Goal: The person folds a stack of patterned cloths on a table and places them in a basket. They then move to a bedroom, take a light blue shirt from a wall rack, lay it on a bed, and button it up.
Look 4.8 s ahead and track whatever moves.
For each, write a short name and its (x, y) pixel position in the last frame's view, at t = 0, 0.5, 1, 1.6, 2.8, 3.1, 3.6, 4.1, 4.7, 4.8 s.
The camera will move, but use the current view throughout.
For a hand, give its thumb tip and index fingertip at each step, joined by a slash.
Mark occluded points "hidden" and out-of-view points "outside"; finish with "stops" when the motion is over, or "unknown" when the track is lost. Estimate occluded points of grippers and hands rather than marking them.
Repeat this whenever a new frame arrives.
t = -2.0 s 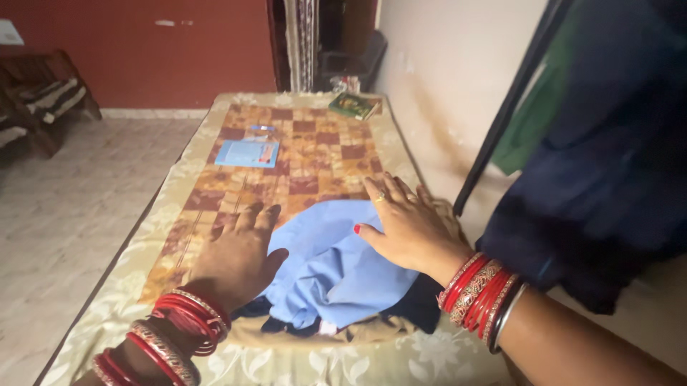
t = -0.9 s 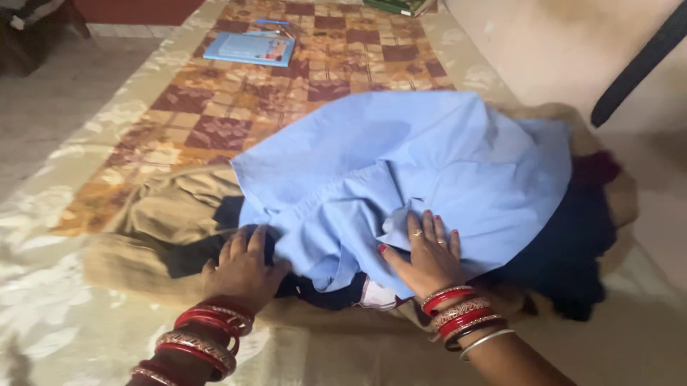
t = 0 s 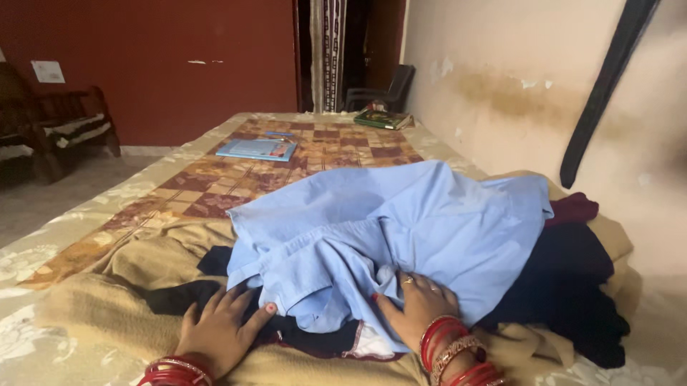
light blue button-up shirt: (386, 238) (386, 243) (384, 245) (378, 246) (378, 249) (378, 241) (335, 229) (328, 244) (322, 236) (319, 239)
left hand: (268, 311)/(252, 287) (258, 299)/(240, 284) (348, 264)/(313, 216) (340, 268)/(324, 240) (333, 259)/(323, 238) (331, 246)/(316, 228) (307, 235)/(311, 226) (302, 252)/(311, 234) (294, 227)/(297, 233) (293, 236)/(289, 224)
right hand: (377, 297)/(403, 268) (385, 286)/(390, 271) (391, 279)/(396, 273) (413, 255)/(425, 230) (517, 219)/(535, 214) (505, 179)/(506, 173) (311, 272)/(306, 263) (367, 240)/(367, 215) (319, 269)/(312, 256) (320, 288)/(312, 273)

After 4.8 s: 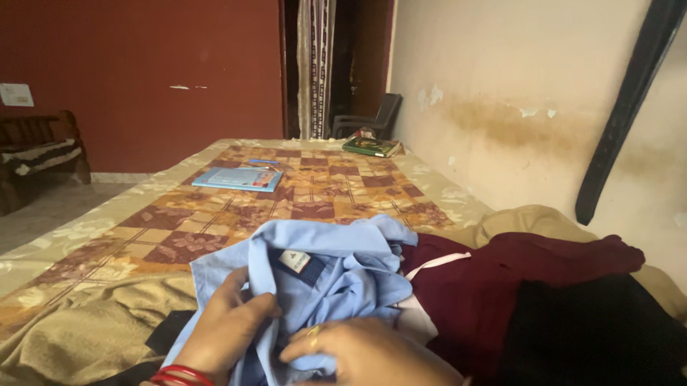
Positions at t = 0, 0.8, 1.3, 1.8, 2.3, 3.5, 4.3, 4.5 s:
light blue button-up shirt: (306, 298) (320, 321) (319, 327) (300, 277) (245, 256) hidden outside outside
left hand: (273, 294)/(268, 275) (297, 316)/(300, 279) (277, 340)/(253, 289) (54, 122)/(58, 60) unknown
right hand: (310, 381)/(297, 354) (368, 302)/(375, 254) (393, 307)/(393, 294) (550, 94)/(543, 89) outside unknown

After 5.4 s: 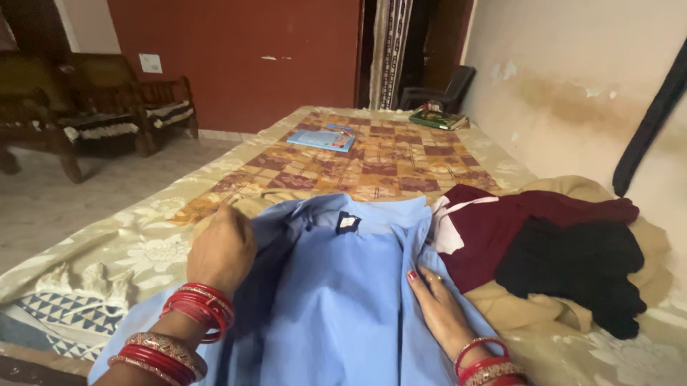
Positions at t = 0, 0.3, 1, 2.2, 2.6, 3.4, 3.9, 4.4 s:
light blue button-up shirt: (327, 306) (351, 306) (335, 295) (309, 293) (298, 272) (301, 295) (296, 286) (300, 307)
left hand: (246, 218)/(239, 224) (347, 265)/(347, 266) (236, 241)/(230, 241) (176, 247)/(183, 252) (127, 144)/(116, 140) (219, 258)/(216, 255) (317, 295)/(309, 298) (286, 295)/(275, 276)

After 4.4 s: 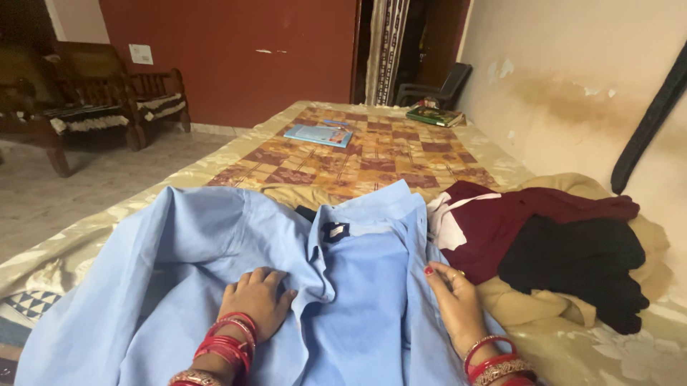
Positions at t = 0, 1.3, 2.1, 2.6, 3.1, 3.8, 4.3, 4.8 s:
light blue button-up shirt: (306, 306) (303, 290) (310, 308) (310, 306) (302, 324) (313, 318) (341, 299) (342, 261)
left hand: (293, 294)/(281, 275) (292, 295)/(279, 276) (298, 246)/(285, 227) (296, 231)/(298, 216) (314, 221)/(311, 211) (296, 207)/(270, 204) (251, 219)/(233, 213) (163, 122)/(155, 122)
right hand: (429, 276)/(427, 269) (368, 218)/(392, 219) (412, 261)/(398, 253) (463, 260)/(448, 257) (372, 269)/(383, 232) (430, 264)/(438, 248) (491, 221)/(509, 213) (584, 193)/(558, 191)

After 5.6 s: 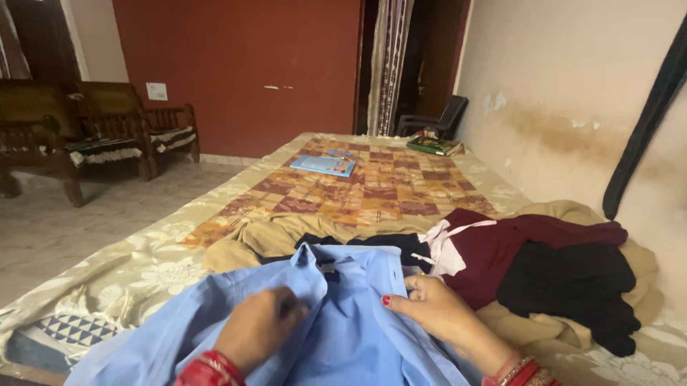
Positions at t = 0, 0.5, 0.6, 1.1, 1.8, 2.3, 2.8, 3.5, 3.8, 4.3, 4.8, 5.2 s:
light blue button-up shirt: (317, 338) (323, 340) (328, 343) (316, 352) (317, 354) (325, 355) (324, 354) (316, 353) (315, 349) (319, 354) (324, 363) (327, 353)
left hand: (301, 319)/(292, 311) (286, 305)/(284, 283) (307, 331)/(310, 305) (292, 337)/(303, 336) (314, 333)/(327, 321) (347, 324)/(342, 328) (337, 326)/(335, 322) (337, 330)/(337, 321) (336, 327)/(335, 321) (336, 332)/(337, 325) (339, 331)/(339, 322) (341, 331)/(343, 323)
right hand: (387, 302)/(390, 295) (402, 292)/(398, 272) (382, 332)/(376, 306) (376, 331)/(377, 341) (353, 325)/(358, 330) (360, 331)/(360, 330) (381, 312)/(381, 314) (365, 318)/(370, 331) (354, 316)/(365, 320) (354, 332)/(357, 326) (349, 331)/(354, 327) (353, 326)/(353, 320)

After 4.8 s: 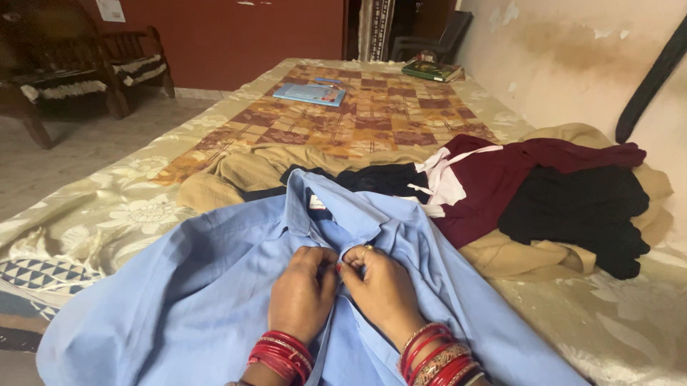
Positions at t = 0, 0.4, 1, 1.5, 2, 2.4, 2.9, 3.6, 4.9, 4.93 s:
left hand: (331, 269)/(331, 259) (334, 268)/(336, 260) (332, 265)/(332, 259) (333, 265)/(332, 259) (330, 265)/(330, 258) (330, 266)/(330, 259) (331, 270)/(333, 262) (336, 262)/(325, 251) (326, 258)/(315, 244) (326, 258)/(315, 244)

